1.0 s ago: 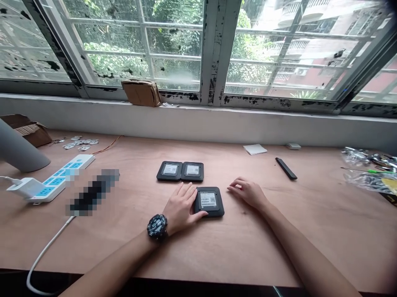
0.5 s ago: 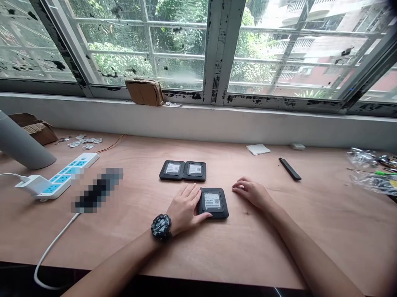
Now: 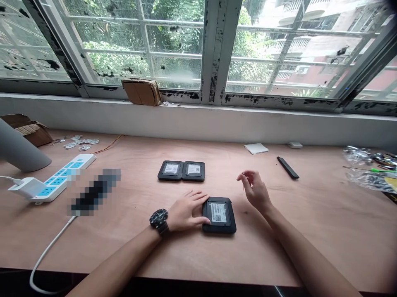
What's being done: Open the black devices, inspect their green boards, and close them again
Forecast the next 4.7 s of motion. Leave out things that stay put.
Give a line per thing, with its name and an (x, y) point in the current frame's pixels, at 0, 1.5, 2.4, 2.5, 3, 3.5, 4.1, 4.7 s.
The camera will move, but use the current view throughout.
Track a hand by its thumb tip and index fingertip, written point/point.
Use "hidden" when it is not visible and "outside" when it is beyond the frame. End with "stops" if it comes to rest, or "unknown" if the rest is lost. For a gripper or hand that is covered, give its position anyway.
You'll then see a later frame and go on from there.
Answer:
small red-handled screwdriver: (244, 177) (232, 193) (211, 193) (210, 193) (209, 195) (235, 185) (243, 188) (243, 188)
left hand: (209, 222)/(210, 196) (204, 220)/(206, 195) (193, 203)/(194, 191) (192, 202)/(194, 191) (192, 200)/(195, 191) (196, 204)/(198, 185) (211, 238)/(213, 195) (207, 233)/(210, 190)
right hand: (242, 177)/(242, 174) (237, 186)/(231, 185) (215, 185)/(211, 186) (214, 185)/(209, 187) (213, 188)/(211, 188) (233, 187)/(232, 187) (224, 204)/(226, 201) (210, 204)/(223, 198)

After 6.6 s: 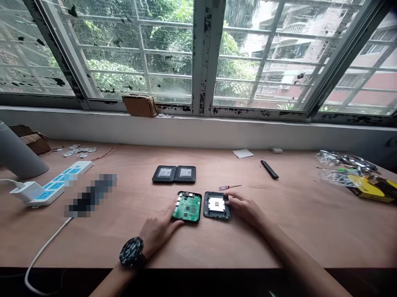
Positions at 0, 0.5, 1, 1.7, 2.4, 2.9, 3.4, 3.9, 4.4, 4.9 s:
black square device with green board: (187, 207) (187, 207) (188, 207) (188, 207) (193, 207) (206, 210) (200, 214) stops
black device cover with label: (217, 205) (215, 206) (218, 208) (218, 208) (225, 203) (230, 197) (199, 210) stops
left hand: (182, 221)/(180, 198) (180, 220)/(179, 198) (178, 220)/(177, 197) (177, 228)/(175, 199) (179, 222)/(187, 189) (184, 206)/(186, 188) (181, 192)/(182, 179) (183, 186)/(184, 172) (184, 191)/(185, 180) (183, 186)/(185, 181)
right hand: (232, 202)/(225, 206) (226, 207)/(222, 195) (227, 225)/(223, 191) (231, 228)/(227, 192) (236, 209)/(233, 183) (235, 188)/(223, 173) (195, 231)/(187, 200) (193, 232)/(187, 199) (193, 230)/(188, 197) (191, 227)/(188, 197)

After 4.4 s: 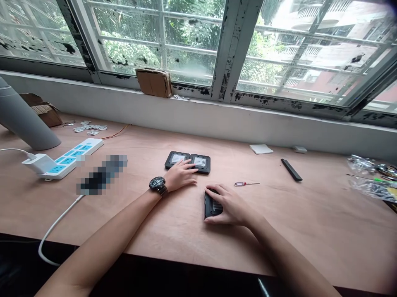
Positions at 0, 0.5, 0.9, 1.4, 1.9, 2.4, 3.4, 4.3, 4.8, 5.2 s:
black square device with green board: (213, 208) (213, 206) (213, 206) (213, 207) (214, 209) (213, 210) (220, 207) (218, 207) (216, 206) (225, 211)
black device cover with label: (216, 205) (215, 203) (215, 204) (215, 205) (215, 206) (215, 207) (220, 204) (218, 204) (217, 203) (225, 208)
small red-handled screwdriver: (246, 184) (246, 184) (246, 184) (246, 184) (246, 184) (246, 184) (246, 184) (246, 184) (243, 183) (254, 169)
left hand: (197, 182)/(199, 171) (197, 177)/(199, 172) (196, 177)/(199, 172) (196, 176)/(198, 171) (195, 175)/(198, 171) (195, 174)/(197, 170) (210, 226)/(219, 220) (203, 216)/(215, 215) (209, 215)/(207, 194) (216, 219)/(216, 195)
right hand: (208, 226)/(203, 190) (205, 222)/(203, 190) (206, 222)/(203, 190) (207, 224)/(203, 190) (208, 226)/(202, 191) (208, 227)/(201, 191) (224, 228)/(225, 192) (228, 214)/(224, 194) (241, 185)/(236, 179) (250, 170)/(247, 167)

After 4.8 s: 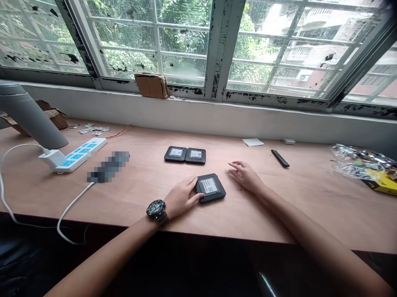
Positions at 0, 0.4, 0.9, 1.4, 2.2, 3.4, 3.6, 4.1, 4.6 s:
black square device with green board: (210, 189) (218, 193) (220, 194) (219, 194) (219, 194) (219, 194) (222, 195) (181, 185) (148, 156)
black device cover with label: (210, 186) (218, 191) (220, 191) (219, 192) (219, 192) (219, 192) (222, 193) (181, 183) (148, 155)
small red-handled screwdriver: (234, 171) (242, 156) (232, 173) (229, 175) (214, 173) (236, 165) (231, 170) stops
left hand: (203, 195)/(201, 178) (210, 198)/(210, 180) (211, 197)/(215, 178) (208, 190)/(209, 177) (195, 171)/(195, 169) (207, 182)/(214, 173) (227, 213)/(238, 197) (189, 194)/(195, 176) (158, 158)/(155, 151)
right hand: (232, 171)/(228, 166) (237, 155)/(236, 154) (236, 163)/(235, 161) (230, 166)/(229, 163) (219, 162)/(216, 164) (232, 163)/(234, 164) (228, 168)/(229, 169) stops

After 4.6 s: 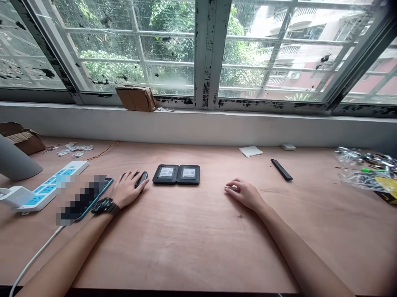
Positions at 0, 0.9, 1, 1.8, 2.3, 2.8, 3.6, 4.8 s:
black square device with green board: (135, 180) (159, 175) stops
black device cover with label: (135, 178) (159, 173) stops
black square device with green board: (189, 175) (204, 177) (205, 177) (210, 178) (208, 212) (204, 214) (212, 221) (212, 222)
black device cover with label: (189, 172) (204, 175) (205, 175) (210, 175) (208, 208) (204, 211) (212, 218) (212, 219)
black square device with label: (166, 173) (181, 176) stops
small red-handled screwdriver: (231, 189) (231, 188) (232, 188) (236, 186) (238, 182) (232, 186) (233, 187) (224, 196)
left hand: (146, 181)/(144, 171) (173, 175)/(170, 167) (175, 175)/(172, 167) (209, 179)/(204, 167) (210, 222)/(206, 194) (204, 231)/(202, 195) (204, 227)/(207, 202) (200, 231)/(205, 201)
right hand: (228, 189)/(227, 189) (228, 190)/(226, 191) (228, 190)/(226, 191) (231, 186)/(231, 187) (232, 182)/(233, 183) (227, 185)/(228, 186) (240, 178)/(239, 177) (229, 191)/(226, 191)

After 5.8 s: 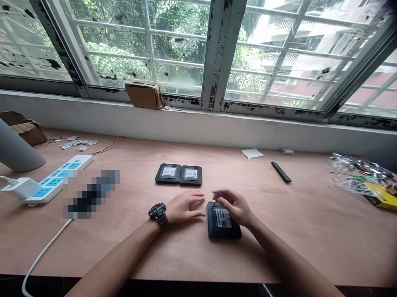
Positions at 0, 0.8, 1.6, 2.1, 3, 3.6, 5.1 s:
black square device with green board: (224, 221) (224, 221) (224, 221) (219, 218) (217, 220) (207, 217) (204, 220)
black device cover with label: (224, 219) (224, 219) (224, 219) (219, 215) (218, 216) (228, 214) (235, 219)
small red-handled screwdriver: (216, 200) (236, 192) (247, 193) stops
left hand: (206, 218)/(208, 199) (191, 189)/(190, 170) (218, 244)/(217, 201) (214, 240)/(212, 195) (213, 239)/(210, 193) (211, 243)/(204, 194) (182, 248)/(181, 217)
right hand: (219, 199)/(213, 191) (236, 193)/(232, 191) (225, 211)/(232, 206) (215, 207)/(226, 201) (210, 206)/(224, 205) (229, 208)/(232, 204) (255, 239)/(253, 206)

